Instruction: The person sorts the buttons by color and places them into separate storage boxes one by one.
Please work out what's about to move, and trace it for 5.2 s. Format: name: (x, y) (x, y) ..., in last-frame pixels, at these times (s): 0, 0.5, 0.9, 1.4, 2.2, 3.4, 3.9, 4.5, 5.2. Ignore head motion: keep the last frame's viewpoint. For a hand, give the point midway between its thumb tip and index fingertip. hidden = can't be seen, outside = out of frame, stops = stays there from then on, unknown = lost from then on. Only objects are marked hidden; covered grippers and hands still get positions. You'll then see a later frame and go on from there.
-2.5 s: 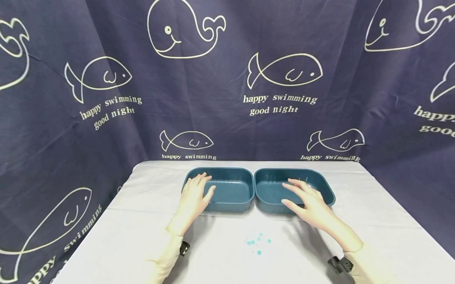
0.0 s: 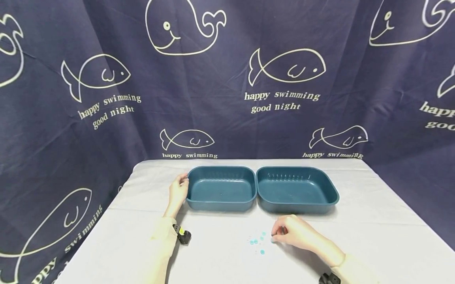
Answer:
small turquoise button: (273, 240) (273, 240) (273, 241) (272, 240) (266, 220) (252, 202) (246, 196) (240, 192) (234, 190)
right hand: (278, 239) (278, 242) (277, 243) (277, 242) (271, 223) (256, 204) (251, 199) (244, 195) (238, 192)

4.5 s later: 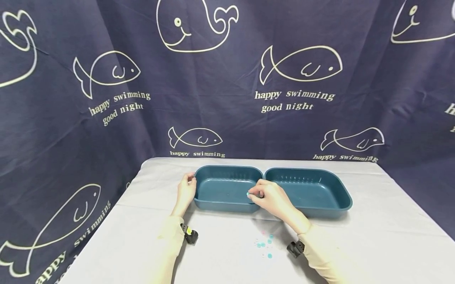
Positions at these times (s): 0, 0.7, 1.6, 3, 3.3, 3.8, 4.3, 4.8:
small turquoise button: (248, 194) (242, 191) (238, 188) (234, 188) (236, 197) stops
right hand: (252, 196) (246, 193) (242, 190) (238, 190) (238, 190) (240, 189) (246, 190) (254, 191)

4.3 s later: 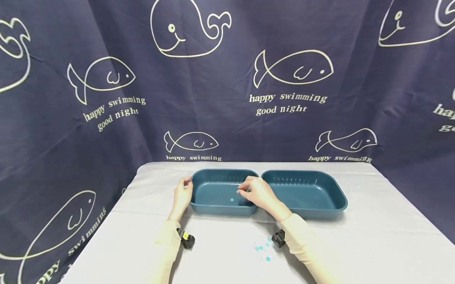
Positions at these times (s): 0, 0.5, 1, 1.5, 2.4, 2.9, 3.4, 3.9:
right hand: (242, 192) (250, 194) (254, 198) (255, 204) (262, 213) (268, 218) (271, 223) (272, 228)

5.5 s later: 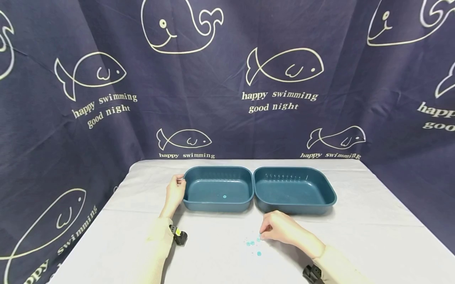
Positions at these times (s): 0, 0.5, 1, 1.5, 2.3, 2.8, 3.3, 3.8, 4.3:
small turquoise button: (261, 236) (261, 235) (259, 228) (256, 220) (251, 207) (248, 202) (245, 197) (241, 194) (236, 191)
right hand: (265, 237) (266, 236) (264, 230) (261, 222) (257, 208) (252, 204) (249, 198) (245, 195) (240, 193)

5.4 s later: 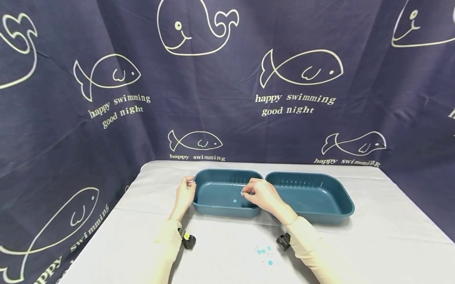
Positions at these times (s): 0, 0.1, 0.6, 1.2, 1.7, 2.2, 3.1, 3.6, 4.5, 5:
right hand: (246, 195) (246, 195) (245, 194) (243, 193) (243, 193) (244, 193) (247, 195) (250, 196) (258, 199) (262, 204)

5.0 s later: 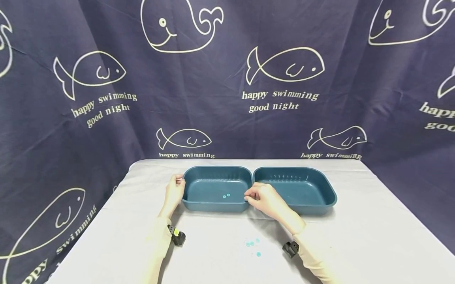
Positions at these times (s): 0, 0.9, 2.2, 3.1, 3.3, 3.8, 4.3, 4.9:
right hand: (249, 198) (257, 207) (259, 222) (263, 235) (264, 235) (263, 240) stops

